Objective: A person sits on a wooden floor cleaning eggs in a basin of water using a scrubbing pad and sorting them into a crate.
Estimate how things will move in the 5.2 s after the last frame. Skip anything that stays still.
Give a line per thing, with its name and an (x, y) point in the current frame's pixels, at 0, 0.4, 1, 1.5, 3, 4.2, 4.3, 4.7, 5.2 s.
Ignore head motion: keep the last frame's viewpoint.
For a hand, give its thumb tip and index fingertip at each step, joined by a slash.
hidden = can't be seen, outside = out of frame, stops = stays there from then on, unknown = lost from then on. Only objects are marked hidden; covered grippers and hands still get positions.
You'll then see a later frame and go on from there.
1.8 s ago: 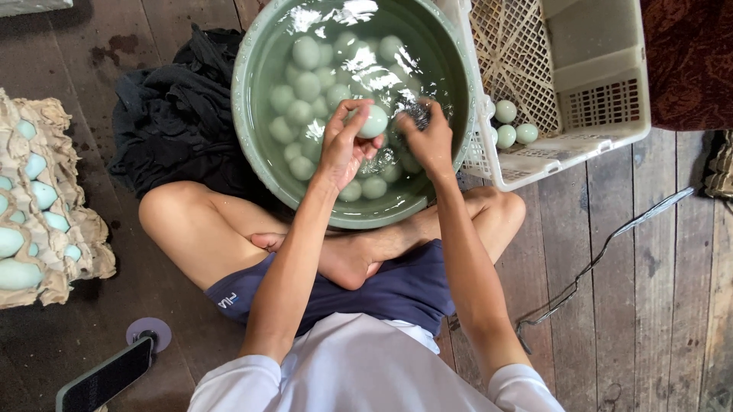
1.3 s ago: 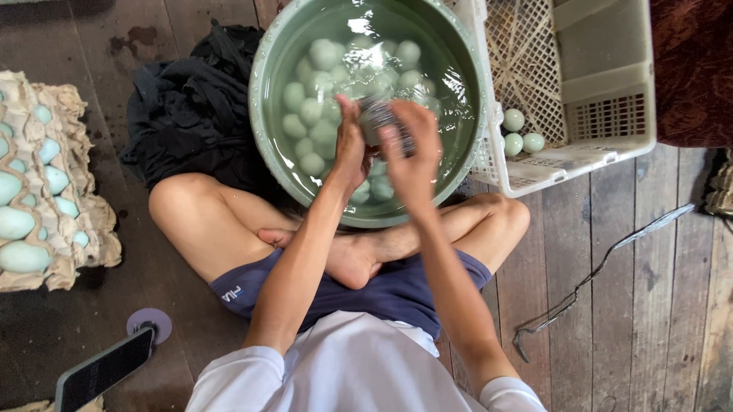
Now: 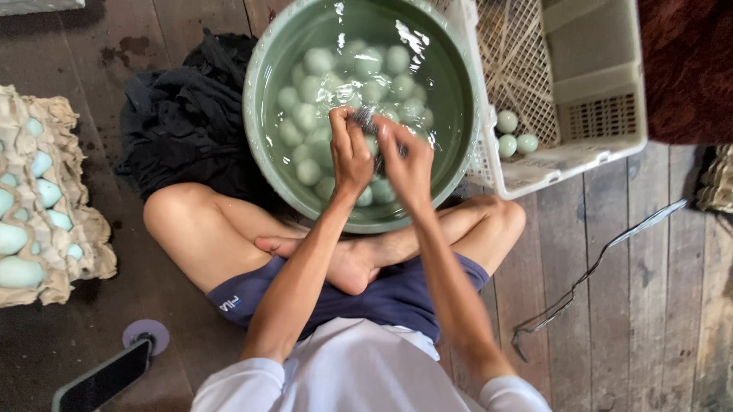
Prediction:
steel wool scrubbing pad: (365, 119) (418, 107) (370, 113) (366, 135) (415, 122) (359, 126) (370, 124) (356, 126) (382, 114)
left hand: (349, 120)/(357, 114) (348, 110)/(376, 123) (358, 113)/(356, 112) (343, 125)/(370, 136) (371, 114)/(376, 122) (344, 118)/(359, 118) (356, 113)/(368, 117) (343, 117)/(360, 121) (350, 114)/(365, 114)
right hand: (382, 126)/(373, 118) (416, 100)/(413, 102) (381, 109)/(372, 103) (371, 131)/(367, 126) (405, 128)/(419, 114) (362, 147)/(359, 134) (373, 124)/(372, 113) (358, 149)/(354, 138) (385, 110)/(382, 101)

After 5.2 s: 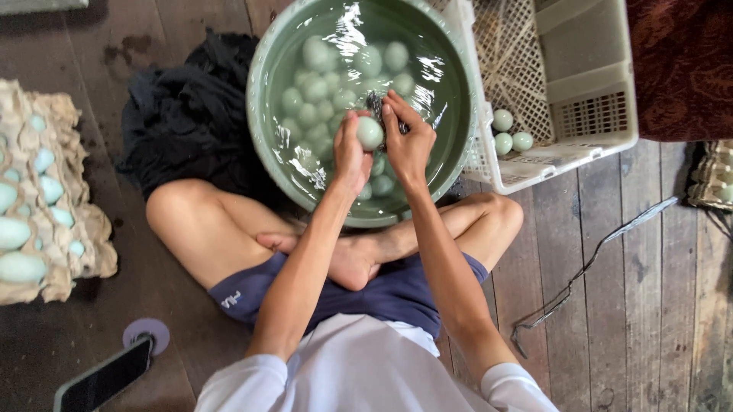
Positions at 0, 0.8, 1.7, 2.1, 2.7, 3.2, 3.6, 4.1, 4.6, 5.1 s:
pale green duck egg: (369, 133) hidden (366, 135) (364, 138) (362, 143) (364, 147) (357, 140) hidden hidden hidden
steel wool scrubbing pad: (381, 110) (351, 121) (366, 111) (353, 117) (361, 118) (358, 122) (422, 83) (353, 125) (342, 121) (346, 135)
left hand: (350, 111)/(365, 111) (348, 124)/(366, 123) (356, 115)/(363, 116) (342, 120)/(351, 113) (355, 123)/(355, 130) (358, 131)/(357, 132) (349, 117)/(350, 119) (348, 121)/(362, 122) (340, 111)/(361, 114) (341, 109)/(359, 109)
right hand: (384, 106)/(382, 97) (363, 127)/(355, 107) (381, 109)/(373, 98) (360, 134)/(357, 115) (374, 116)/(364, 105) (375, 116)/(365, 107) (414, 80)/(426, 66) (349, 139)/(346, 119) (347, 146)/(339, 127) (351, 160)/(345, 143)

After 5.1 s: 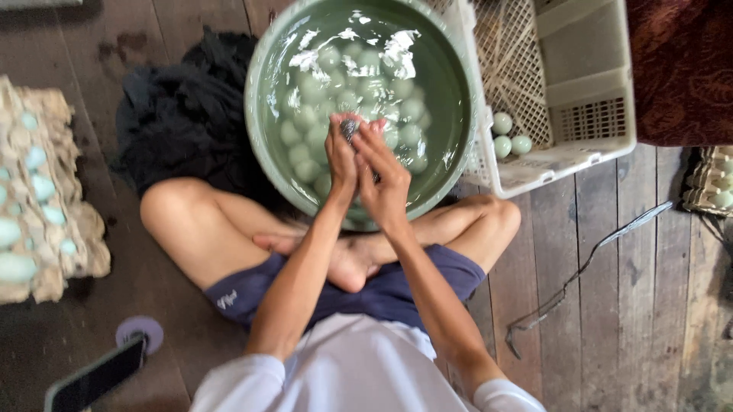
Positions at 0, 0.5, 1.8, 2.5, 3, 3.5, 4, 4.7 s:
pale green duck egg: hidden hidden hidden (376, 130) (385, 124) (369, 114) (366, 118) (362, 125)
steel wool scrubbing pad: (350, 128) (363, 122) (361, 108) (391, 96) (420, 112) (349, 115) (363, 114) (364, 101)
left hand: (345, 100)/(364, 100) (340, 112)/(356, 104) (355, 109)/(365, 109) (365, 110)/(371, 115) (378, 103)/(383, 117) (365, 116)/(375, 108) (345, 117)/(361, 118) (355, 103)/(372, 107)
right hand: (355, 154)/(350, 137) (374, 128)/(368, 108) (366, 125)/(364, 106) (404, 98)/(399, 86) (408, 112)/(422, 99) (386, 95)/(380, 79) (365, 120)/(361, 106) (379, 109)/(371, 92)

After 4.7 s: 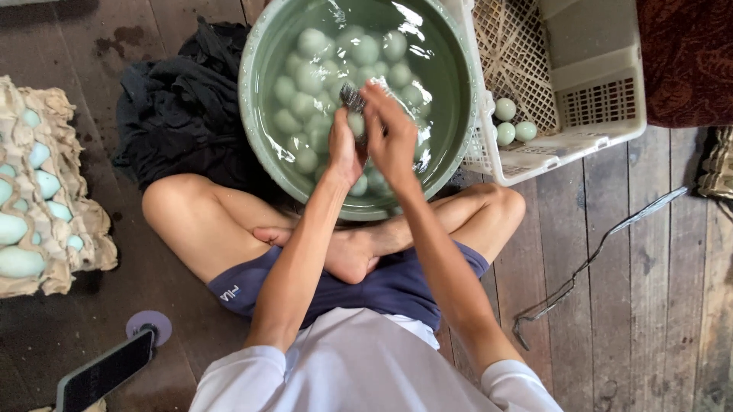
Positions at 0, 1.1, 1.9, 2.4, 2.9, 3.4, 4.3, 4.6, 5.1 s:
pale green duck egg: (355, 124) hidden hidden (356, 115) (361, 118) (364, 120) stops
steel wool scrubbing pad: (354, 100) (334, 115) (347, 108) (412, 90) (392, 95) (353, 95) (396, 86) (409, 104) (406, 97)
left hand: (347, 102)/(365, 105) (343, 107)/(358, 101) (336, 106)/(353, 102) (336, 91)/(357, 95) (337, 96)/(365, 102) (348, 103)/(359, 99) (359, 106)/(371, 100) (364, 110)/(366, 103) (357, 111)/(371, 102)
right hand: (369, 107)/(360, 90) (352, 138)/(341, 117) (354, 135)/(348, 118) (401, 103)/(416, 90) (397, 80)/(384, 59) (365, 118)/(358, 104) (402, 83)/(400, 71) (402, 101)/(411, 90) (422, 88)/(415, 63)

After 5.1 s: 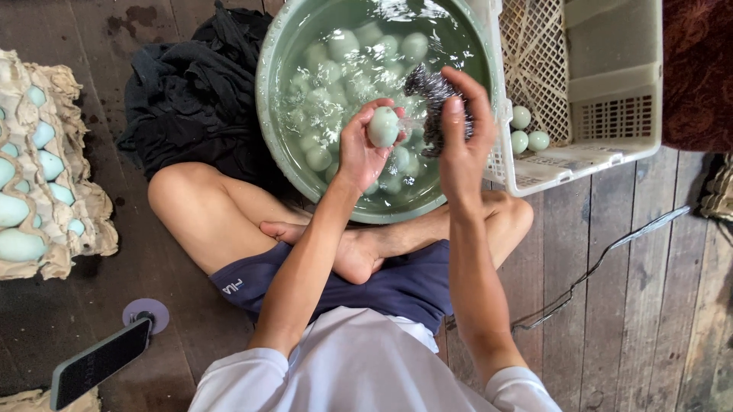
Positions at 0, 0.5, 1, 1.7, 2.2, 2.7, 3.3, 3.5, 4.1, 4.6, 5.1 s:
pale green duck egg: (384, 126) hidden hidden (371, 128) (378, 126) (376, 119) (379, 124) (383, 126) (375, 132) (368, 137) (542, 77)
steel wool scrubbing pad: (435, 105) (368, 120) (367, 132) (423, 129) (435, 110) (437, 131) (415, 148) (427, 122) (371, 128) (401, 132) (369, 143)
left hand: (375, 111)/(390, 103) (360, 107)/(370, 102) (369, 112)/(390, 116) (356, 98)/(381, 110) (363, 110)/(386, 92) (363, 97)/(382, 109) (369, 110)/(386, 95) (380, 109)/(385, 105) (341, 112)/(360, 104) (349, 101)/(354, 89) (546, 100)/(561, 57)
right hand: (453, 98)/(447, 70) (371, 144)/(368, 125) (396, 110)/(389, 94) (409, 140)/(425, 118) (446, 115)/(439, 78) (435, 129)/(440, 112) (424, 125)/(414, 121) (425, 126)/(432, 97) (382, 139)/(380, 118) (410, 132)/(409, 116) (373, 192)/(384, 184)

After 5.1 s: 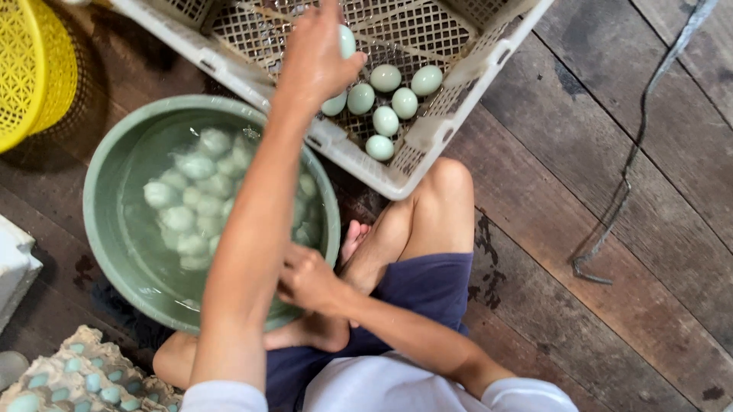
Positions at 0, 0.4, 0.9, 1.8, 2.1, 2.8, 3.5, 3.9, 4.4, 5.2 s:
pale green duck egg: (344, 42) (340, 67) (331, 68) stops
steel wool scrubbing pad: (230, 265) (225, 280) (250, 262) (267, 255) (268, 217) (194, 247) (202, 249) (193, 265) (233, 218) (165, 278)
pale green duck egg: hidden hidden hidden (240, 174) (234, 241) (257, 223) (275, 208) (261, 225) (271, 228) hidden
left hand: (367, 60)/(339, 8) (351, 87)/(338, 49) (192, 139)/(182, 122) (259, 183)/(228, 161) (239, 236)/(235, 217) (243, 208)/(253, 199) (256, 202)/(269, 191) (234, 211)/(255, 196) (249, 221)/(259, 212) (221, 210)/(227, 202)
right hand: (281, 284)/(281, 274) (279, 294)/(290, 296) (262, 263)/(249, 252) (264, 249)/(255, 245) (257, 216)/(258, 197) (209, 256)/(198, 249) (204, 242)/(200, 237) (204, 270)/(198, 260) (224, 203)/(224, 208) (172, 278)/(155, 274)

